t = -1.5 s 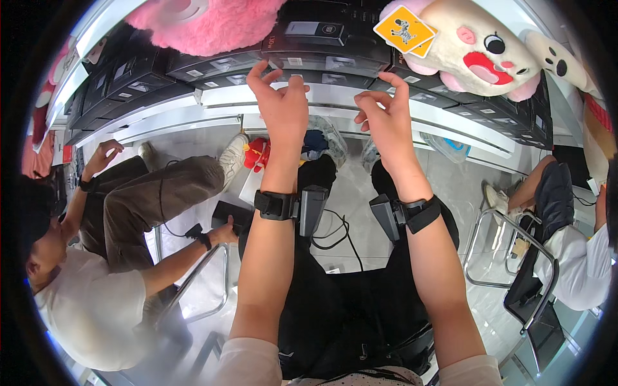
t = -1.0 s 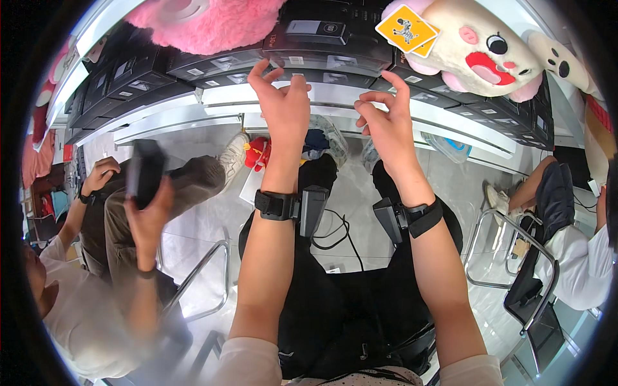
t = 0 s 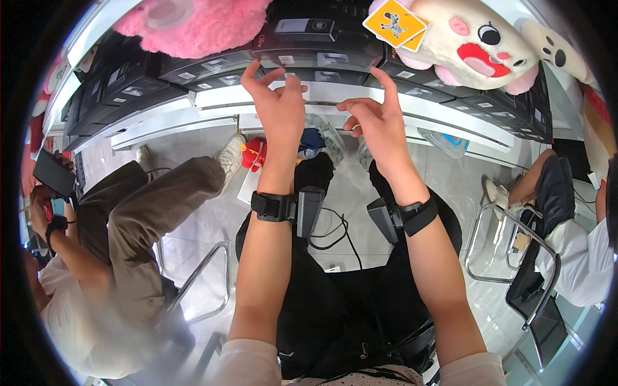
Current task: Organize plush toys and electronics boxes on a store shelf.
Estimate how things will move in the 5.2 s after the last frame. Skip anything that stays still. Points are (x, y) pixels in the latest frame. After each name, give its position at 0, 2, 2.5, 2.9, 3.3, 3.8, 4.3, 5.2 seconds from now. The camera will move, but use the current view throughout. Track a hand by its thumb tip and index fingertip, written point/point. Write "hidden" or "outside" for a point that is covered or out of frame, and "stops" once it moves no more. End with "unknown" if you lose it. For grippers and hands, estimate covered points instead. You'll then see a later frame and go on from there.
left hand: (292, 80)/(260, 65) (364, 101)/(341, 63) (352, 97)/(338, 67) (361, 104)/(351, 72) (319, 86)/(288, 67) (298, 80)/(262, 64) (292, 78)/(256, 67) (290, 80)/(265, 64)
right hand: (352, 107)/(372, 75) (475, 104)/(469, 101) (480, 104)/(476, 107) (396, 110)/(393, 87) (368, 89)/(370, 71) (354, 98)/(356, 85) (347, 101)/(361, 78) (339, 105)/(350, 84)

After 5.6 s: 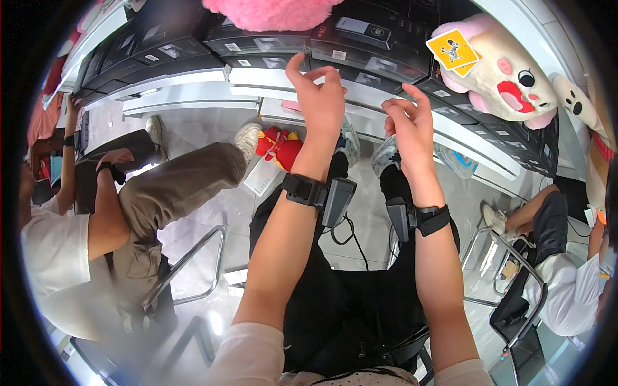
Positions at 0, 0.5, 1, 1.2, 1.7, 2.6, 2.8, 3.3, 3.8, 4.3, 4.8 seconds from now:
left hand: (334, 72)/(305, 58) (332, 73)/(311, 56) (310, 54)/(312, 56) (309, 53)/(305, 56) (311, 53)/(304, 52) (309, 51)/(287, 46) (311, 51)/(287, 47) (307, 50)/(291, 47) (307, 55)/(306, 48) stops
right hand: (387, 106)/(401, 89) (388, 106)/(402, 89) (395, 105)/(407, 88) (394, 106)/(407, 87) (393, 104)/(409, 88) (398, 106)/(416, 87) (397, 106)/(418, 87) (379, 112)/(403, 87) (379, 114)/(404, 86) (379, 116)/(401, 80) (356, 116)/(391, 76)

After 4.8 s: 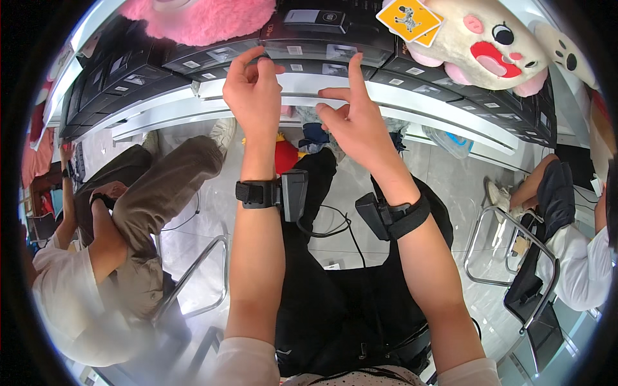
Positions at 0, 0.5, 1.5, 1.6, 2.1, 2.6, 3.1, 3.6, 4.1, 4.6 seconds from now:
right hand: (323, 110)/(357, 61) (326, 103)/(364, 65) (316, 114)/(354, 73) (315, 114)/(353, 73) (303, 117)/(340, 72) (312, 109)/(359, 65) (304, 107)/(353, 68) (301, 106)/(347, 66) (296, 109)/(343, 66) (316, 107)/(359, 67)

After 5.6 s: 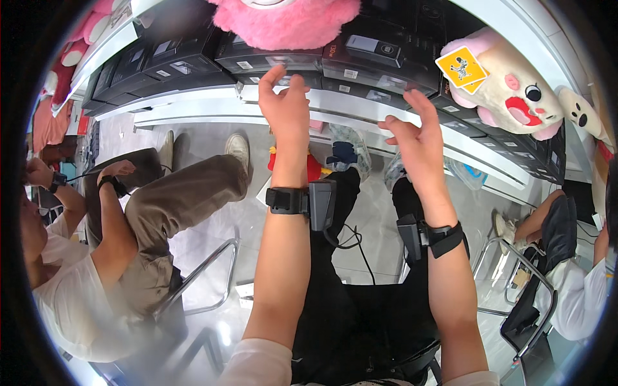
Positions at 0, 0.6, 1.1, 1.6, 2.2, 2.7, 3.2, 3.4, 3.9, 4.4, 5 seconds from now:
left hand: (297, 78)/(286, 69) (314, 79)/(319, 69) (315, 79)/(304, 68) (311, 81)/(271, 66) (341, 86)/(296, 70) (346, 88)/(299, 71) (350, 87)/(305, 70) (337, 82)/(293, 69) (342, 88)/(296, 70) (349, 90)/(304, 70) (360, 96)/(316, 71)
right hand: (389, 119)/(413, 94) (411, 125)/(425, 102) (397, 121)/(424, 103) (383, 115)/(419, 96) (391, 125)/(422, 100) (391, 126)/(422, 100) (383, 121)/(421, 98) stops

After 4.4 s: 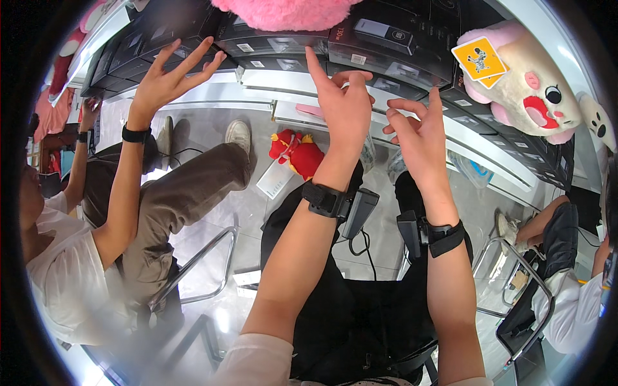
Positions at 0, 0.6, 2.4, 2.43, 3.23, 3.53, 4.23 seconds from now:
left hand: (356, 78)/(309, 55) (367, 84)/(322, 56) (369, 84)/(322, 57) (369, 83)/(321, 57) (371, 85)/(323, 58) (370, 85)/(325, 57) (361, 81)/(325, 58)

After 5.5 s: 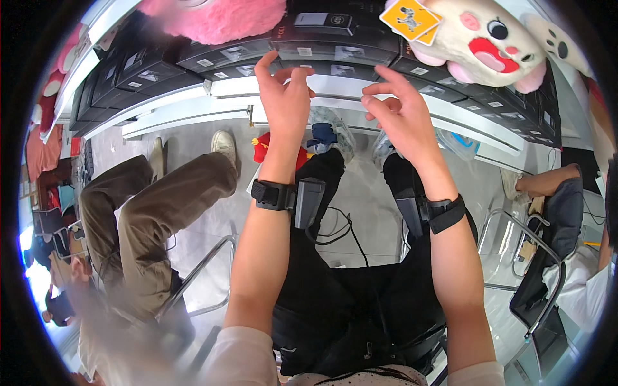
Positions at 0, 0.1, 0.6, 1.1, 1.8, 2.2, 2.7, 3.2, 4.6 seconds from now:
left hand: (300, 71)/(279, 58) (306, 72)/(279, 58) (382, 85)/(326, 61) (442, 102)/(394, 67) (444, 112)/(420, 80) (314, 139)/(316, 152) (298, 173)/(309, 173) (321, 196)/(326, 216) (344, 211)/(335, 228)
right hand: (368, 102)/(382, 72) (375, 104)/(380, 78) (438, 96)/(461, 90) (481, 106)/(495, 106) (490, 125)/(483, 111) (497, 155)/(490, 148) (510, 204)/(507, 196) (484, 227)/(480, 215) unknown

